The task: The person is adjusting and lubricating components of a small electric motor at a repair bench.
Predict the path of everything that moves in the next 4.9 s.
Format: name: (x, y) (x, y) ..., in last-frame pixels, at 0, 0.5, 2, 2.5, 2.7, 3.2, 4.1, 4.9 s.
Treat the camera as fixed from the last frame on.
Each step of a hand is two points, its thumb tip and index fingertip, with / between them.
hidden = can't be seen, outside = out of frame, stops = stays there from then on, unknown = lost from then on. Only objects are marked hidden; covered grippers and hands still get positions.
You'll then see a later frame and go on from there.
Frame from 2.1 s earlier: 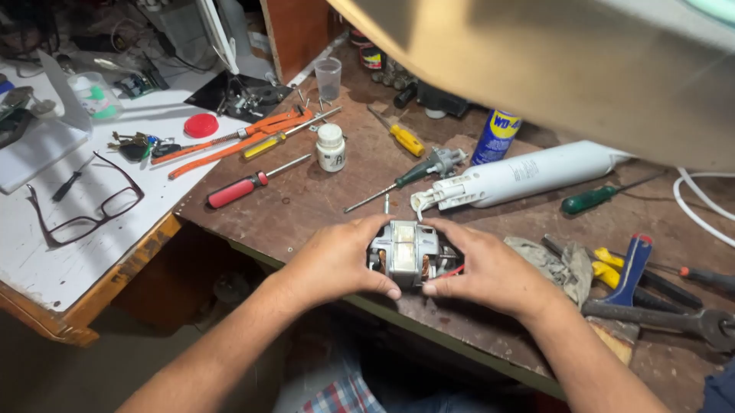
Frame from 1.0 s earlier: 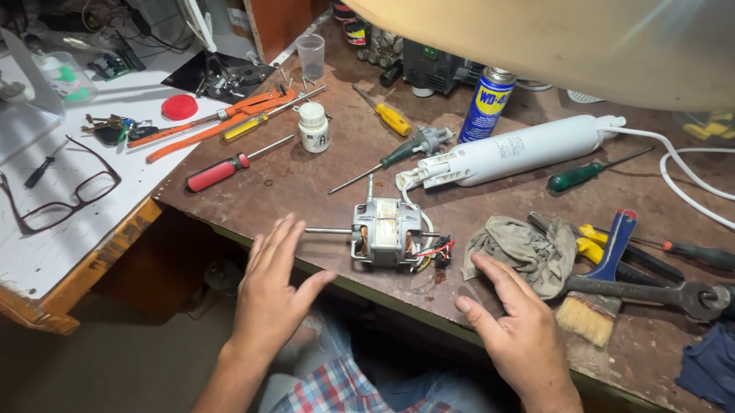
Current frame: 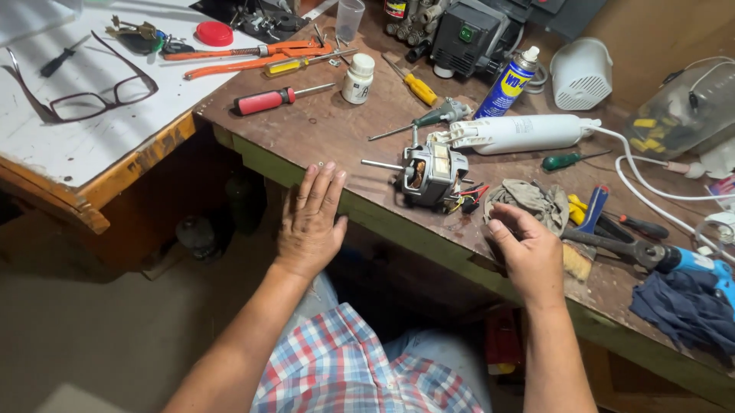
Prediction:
small silver electric motor: (434, 174) (434, 174) (430, 170) (456, 171) (460, 169) (460, 168) (444, 168) (446, 167)
left hand: (342, 220)/(341, 174) (383, 203)/(374, 160) (376, 154)/(378, 164) (470, 165)/(461, 139) (469, 168)/(463, 142) (469, 169)/(463, 143) (375, 167)/(378, 162) (382, 167)/(382, 169)
right hand: (492, 221)/(495, 205) (514, 174)/(505, 169) (471, 172)/(465, 185) (465, 177)/(466, 192) (465, 184)/(461, 181) (471, 185)/(461, 185) (461, 191)/(469, 147) (459, 187)/(469, 149)

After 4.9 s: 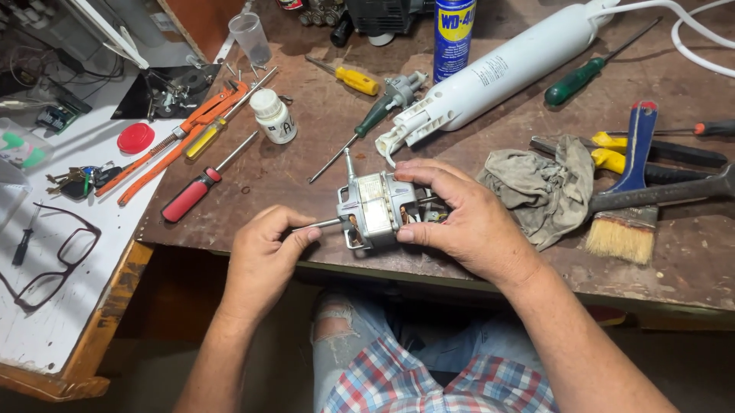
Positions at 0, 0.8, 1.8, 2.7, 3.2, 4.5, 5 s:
small silver electric motor: (378, 209) (370, 210) (382, 212) (398, 212) (397, 212) (394, 211) (400, 208)
blue WD-40 spray can: (454, 34) (454, 34) (454, 34) (454, 34) (454, 34) (454, 34) (480, 107)
left hand: (316, 229)/(317, 233) (302, 223)/(300, 234) (378, 252)/(362, 177) (393, 247)/(367, 177) (390, 249)/(369, 176) (393, 247)/(370, 181) (406, 243)/(370, 182)
right hand: (397, 235)/(396, 174) (400, 234)/(395, 177) (425, 219)/(411, 168) (436, 215)/(439, 155) (426, 270)/(447, 223) (456, 14)/outside (475, 95)/outside

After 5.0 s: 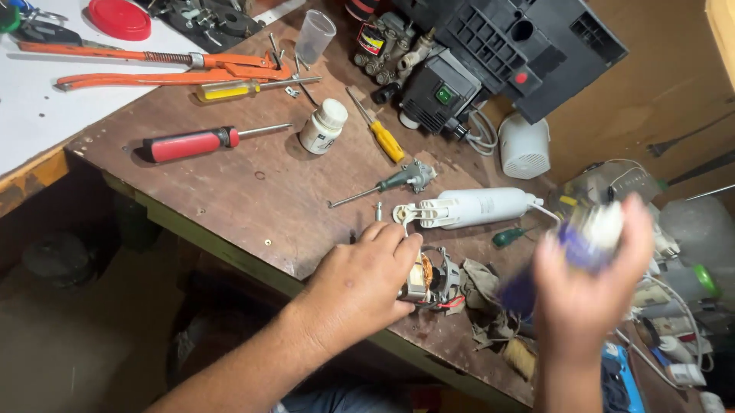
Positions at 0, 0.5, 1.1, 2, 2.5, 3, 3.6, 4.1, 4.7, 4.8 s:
small silver electric motor: (424, 278) (431, 280) (431, 284) (420, 281) (412, 281) (411, 274) (408, 280) stops
blue WD-40 spray can: (563, 255) (451, 359) (455, 354) (478, 373) (561, 265) (478, 175) (495, 168) stops
right hand: (547, 240)/(635, 203) (425, 344)/(459, 288) (434, 342)/(462, 288) (474, 333)/(484, 290) (548, 250)/(573, 220) (488, 157)/(498, 143) (442, 309)/(434, 252) (433, 295)/(427, 267) (430, 308)/(428, 254) (427, 305)/(423, 252)

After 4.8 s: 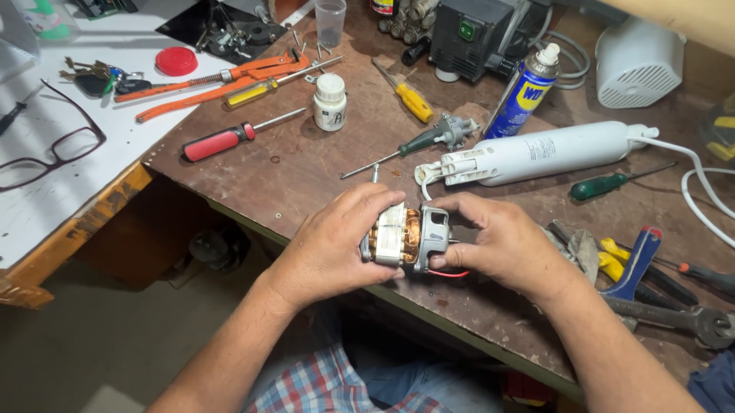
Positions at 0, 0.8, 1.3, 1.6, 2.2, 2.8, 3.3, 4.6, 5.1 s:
small silver electric motor: (401, 236) (402, 240) (406, 234) (401, 229) (402, 241) (398, 240) (394, 216) (393, 220) (408, 225)
left hand: (396, 278)/(400, 194) (391, 278)/(401, 195) (400, 291)/(404, 188) (377, 276)/(384, 194) (379, 278)/(395, 193) (379, 278)/(397, 189) (388, 257)/(390, 169) (338, 218)/(333, 219) (370, 270)/(364, 196)
right hand: (433, 265)/(430, 210) (417, 278)/(419, 205) (420, 276)/(423, 188) (414, 277)/(417, 203) (410, 278)/(412, 194) (403, 275)/(405, 188) (436, 223)/(435, 176) (373, 253)/(376, 198) (455, 231)/(446, 170)

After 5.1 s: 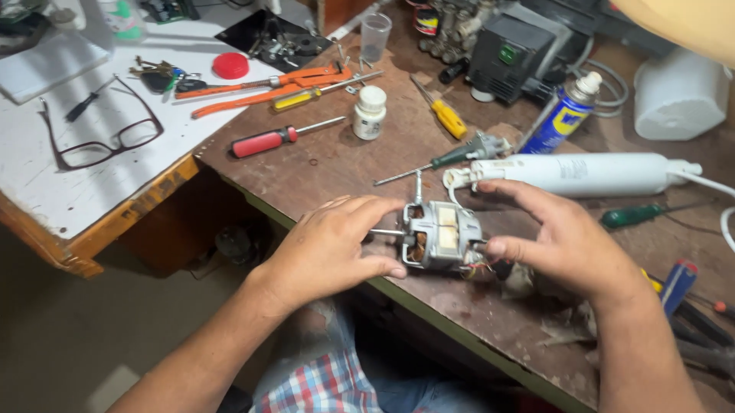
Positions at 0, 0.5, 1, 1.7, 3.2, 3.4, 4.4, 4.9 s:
left hand: (401, 276)/(401, 205) (433, 283)/(442, 207) (413, 291)/(399, 184) (420, 286)/(430, 200) (377, 249)/(376, 249) (379, 254)/(368, 252) (383, 234)/(362, 249) (373, 226)/(371, 222)
right hand: (488, 246)/(481, 187) (455, 279)/(469, 216) (454, 285)/(457, 207) (441, 291)/(456, 211) (414, 268)/(422, 223) (415, 268)/(422, 223) (418, 261)/(427, 217) (500, 203)/(481, 178)

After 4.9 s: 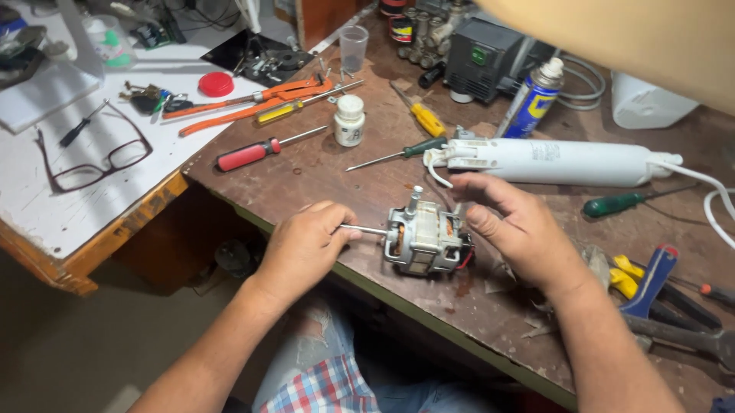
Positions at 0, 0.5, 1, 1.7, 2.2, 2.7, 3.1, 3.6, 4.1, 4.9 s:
small silver electric motor: (426, 237) (423, 234) (418, 232) (419, 240) (414, 241) (414, 241) (414, 241) (409, 226) (431, 205) (430, 216)
dirty grey-beige rag: (580, 281) (580, 281) (580, 281) (580, 281) (538, 267) (671, 321) (459, 295) (468, 311) (455, 274) (421, 391)
left hand: (356, 232)/(354, 228) (408, 271)/(400, 195) (406, 276)/(411, 194) (404, 289)/(413, 223) (376, 313)/(376, 237) outside/(409, 361) outside/(414, 406) (441, 293)/(429, 250) (450, 215)/(428, 186) (455, 242)/(427, 172)
right hand: (469, 202)/(454, 179) (445, 273)/(450, 204) (431, 285)/(445, 203) (473, 252)/(470, 203) (568, 281)/(561, 257) (709, 349)/outside (462, 291)/(470, 274) (466, 316)/(453, 294) (457, 261)/(455, 244) (470, 391)/(465, 373)

